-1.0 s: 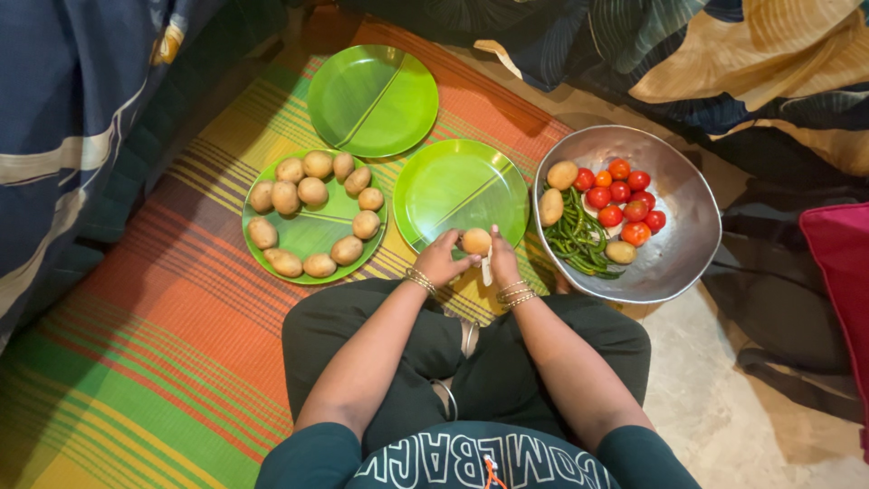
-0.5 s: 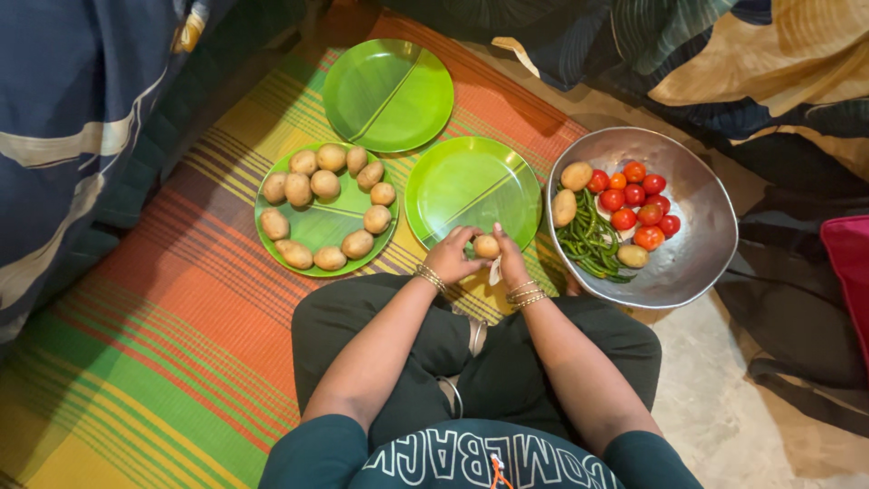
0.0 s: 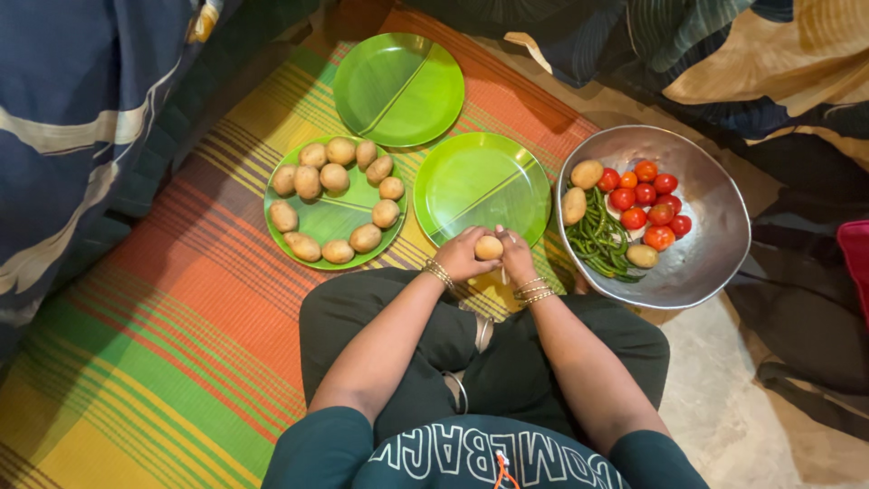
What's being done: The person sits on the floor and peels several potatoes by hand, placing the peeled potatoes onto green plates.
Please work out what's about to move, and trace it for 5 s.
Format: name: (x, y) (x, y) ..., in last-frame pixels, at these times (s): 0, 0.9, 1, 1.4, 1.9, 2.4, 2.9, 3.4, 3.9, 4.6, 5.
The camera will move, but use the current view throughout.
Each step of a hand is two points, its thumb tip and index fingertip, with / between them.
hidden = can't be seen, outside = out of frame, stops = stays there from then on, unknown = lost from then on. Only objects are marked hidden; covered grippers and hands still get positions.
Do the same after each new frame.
crumpled white tissue: (504, 273) (496, 277) (499, 281) (494, 287) (502, 246) (488, 263) (505, 246) (502, 245) (499, 268) stops
left hand: (499, 265)/(491, 236) (488, 276)/(489, 230) (491, 282)/(488, 233) (496, 286)/(482, 243) (474, 233)/(465, 238) (470, 230)/(473, 262) (481, 241)/(487, 271) (485, 235)/(490, 247) (485, 241)/(493, 248) (491, 280)/(483, 238) (493, 268)/(475, 235)
right hand: (500, 227)/(492, 239) (491, 243)/(481, 241) (491, 244)/(479, 249) (500, 238)/(475, 252) (492, 245)/(495, 232) (469, 263)/(481, 248) (496, 237)/(498, 244) (497, 232)/(491, 238) (500, 229)/(492, 236) (484, 236)/(479, 239) (494, 230)/(486, 232)

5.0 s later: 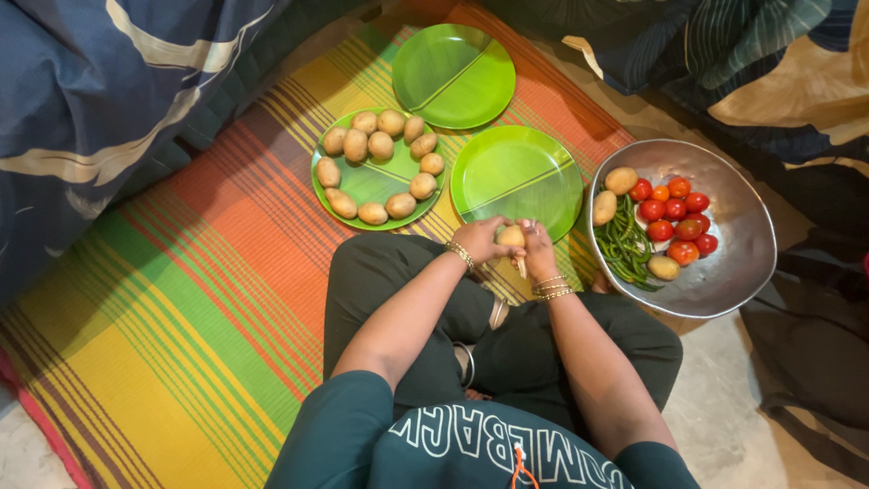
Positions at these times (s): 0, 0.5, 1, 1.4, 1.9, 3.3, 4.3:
left hand: (521, 255)/(507, 225) (514, 245)/(511, 210) (515, 247)/(512, 211) (525, 244)/(507, 222) (514, 232)/(513, 228) (513, 255)/(508, 221) (522, 246)/(522, 228)

